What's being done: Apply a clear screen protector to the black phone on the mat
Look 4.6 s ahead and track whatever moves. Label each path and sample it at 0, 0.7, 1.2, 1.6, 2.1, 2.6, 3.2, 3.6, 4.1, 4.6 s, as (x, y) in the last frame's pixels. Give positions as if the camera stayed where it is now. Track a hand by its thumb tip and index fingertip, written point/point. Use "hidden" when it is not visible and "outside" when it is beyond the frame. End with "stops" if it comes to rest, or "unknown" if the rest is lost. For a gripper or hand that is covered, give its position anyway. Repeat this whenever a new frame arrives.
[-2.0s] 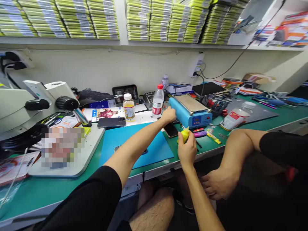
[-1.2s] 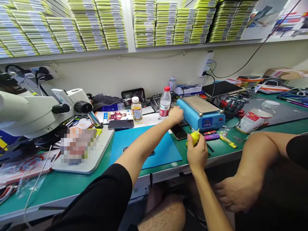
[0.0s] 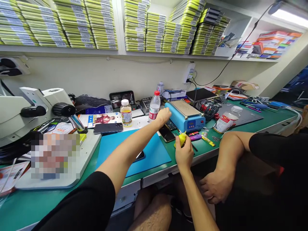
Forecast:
yellow squeeze bottle: (182, 139) (179, 137) (155, 131) stops
left hand: (173, 119)/(171, 114) (106, 156)/(107, 150) (116, 163)/(117, 150) (109, 164)/(115, 148) (113, 164)/(114, 144) (110, 160)/(115, 146) (104, 160)/(110, 154) (90, 148)/(94, 131) (100, 151)/(100, 133) (119, 164)/(118, 143)
right hand: (177, 136)/(182, 134) (170, 137)/(178, 133) (151, 134)/(155, 127) (150, 136)/(158, 126) (131, 147)/(129, 138) (130, 156)/(129, 144) (115, 160)/(114, 152) (128, 156)/(140, 137) (128, 155)/(139, 134) (132, 149)/(131, 142)

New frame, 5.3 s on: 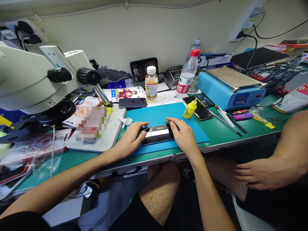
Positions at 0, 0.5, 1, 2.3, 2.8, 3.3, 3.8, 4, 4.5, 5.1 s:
dark blue-gray smartphone: (133, 102) (141, 99) (136, 89) (147, 98) stops
left hand: (146, 132)/(149, 124) (140, 106)/(139, 97) (138, 87)/(136, 81) (146, 115)/(151, 108) (146, 141)/(152, 131) (140, 137)/(146, 134) (137, 135)/(145, 132) (137, 136)/(146, 133) (147, 144)/(143, 136) (140, 135)/(146, 129)
right hand: (172, 121)/(166, 118) (173, 123)/(166, 119) (173, 124)/(166, 121) (169, 124)/(165, 119) (167, 123)/(165, 123) (173, 121)/(168, 123) (164, 128)/(158, 119) (158, 123)/(152, 112) (157, 134)/(154, 130) (157, 139)/(156, 126)

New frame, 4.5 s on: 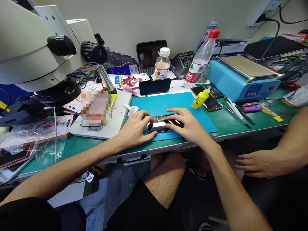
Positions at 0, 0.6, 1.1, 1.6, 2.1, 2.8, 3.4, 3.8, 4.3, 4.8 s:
left hand: (156, 133)/(151, 125) (149, 124)/(155, 118) (151, 131)/(155, 117) (142, 125)/(150, 109) (140, 123)/(149, 110) (141, 122)/(149, 111) (143, 124)/(151, 115) (149, 132)/(155, 118) (149, 131)/(153, 121) (148, 131)/(153, 123)
right hand: (167, 124)/(164, 120) (166, 128)/(165, 116) (199, 105)/(214, 93) (170, 123)/(163, 118) (154, 131)/(150, 130) stops

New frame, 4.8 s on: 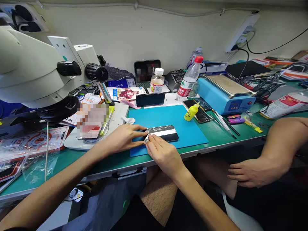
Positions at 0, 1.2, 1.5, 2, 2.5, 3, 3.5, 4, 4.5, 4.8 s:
left hand: (144, 142)/(148, 134) (145, 145)/(148, 136) (148, 148)/(146, 136) (150, 145)/(146, 137) (151, 146)/(147, 137) (151, 145)/(148, 133) stops
right hand: (149, 144)/(147, 140) (149, 144)/(147, 137) (149, 145)/(148, 139) (150, 144)/(147, 138) (163, 143)/(155, 137) (225, 126)/(184, 124) (175, 128)/(171, 121) (165, 136)/(166, 122) (164, 141)/(167, 121) (164, 141)/(167, 122)

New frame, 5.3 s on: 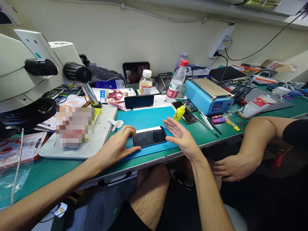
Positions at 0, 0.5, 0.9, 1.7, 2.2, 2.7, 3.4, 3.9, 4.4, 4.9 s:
clear screen protector: hidden hidden (149, 134) (148, 135) (148, 135) (148, 134) (148, 131) (147, 127) (148, 121) (145, 121)
left hand: (139, 146)/(135, 138) (139, 145)/(133, 134) (140, 145)/(134, 135) (139, 144)/(134, 133) (140, 145)/(134, 134) (139, 144)/(135, 134) (139, 140)/(133, 132) (136, 124)/(133, 123) (134, 114)/(134, 126) (131, 119)/(131, 111)
right hand: (166, 134)/(167, 117) (170, 128)/(167, 123) (169, 126)/(165, 123) (156, 141)/(160, 123) (156, 141)/(158, 123) (155, 140)/(157, 124) (157, 137)/(160, 121) (165, 127)/(162, 120) (179, 125)/(170, 117) (177, 117)/(164, 131)

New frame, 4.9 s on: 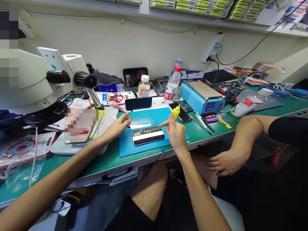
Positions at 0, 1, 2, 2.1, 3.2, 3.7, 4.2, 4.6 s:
yellow squeeze bottle: (176, 113) (182, 114) (151, 144) (151, 144) (169, 143) (185, 123) (174, 114) (172, 115)
crumpled white wipe: (118, 123) (118, 123) (118, 123) (118, 123) (118, 123) (123, 126) (128, 130) (137, 132)
left hand: (131, 119)/(131, 112) (136, 144)/(134, 130) (137, 144)/(132, 133) (137, 144)/(132, 133) (137, 144)/(132, 133) (122, 121)/(122, 121) (128, 127)/(128, 128) (132, 130)/(131, 127)
right hand: (170, 116)/(160, 129) (175, 117)/(179, 114) (154, 147)/(151, 139) (154, 147)/(151, 139) (169, 145)/(168, 138) (185, 124)/(185, 120) (170, 117)/(184, 108) (141, 130)/(138, 129)

